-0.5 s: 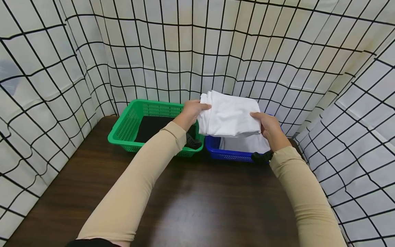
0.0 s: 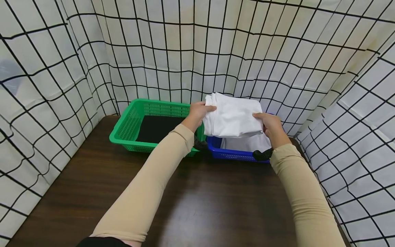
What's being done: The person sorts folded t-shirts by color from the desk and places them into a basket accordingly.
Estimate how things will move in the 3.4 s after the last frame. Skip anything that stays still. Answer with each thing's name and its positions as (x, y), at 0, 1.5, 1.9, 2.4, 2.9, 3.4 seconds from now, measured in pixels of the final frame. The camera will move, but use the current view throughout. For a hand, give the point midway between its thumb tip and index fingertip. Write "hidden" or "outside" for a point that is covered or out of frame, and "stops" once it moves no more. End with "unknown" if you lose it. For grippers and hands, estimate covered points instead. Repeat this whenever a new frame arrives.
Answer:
folded white t-shirt: (233, 116) (239, 131) (240, 132) (240, 134) (239, 134) (239, 139)
left hand: (205, 105) (213, 126) (212, 130) (214, 130) (213, 133) (211, 131)
right hand: (247, 115) (251, 131) (251, 131) (250, 132) (248, 133) (249, 135)

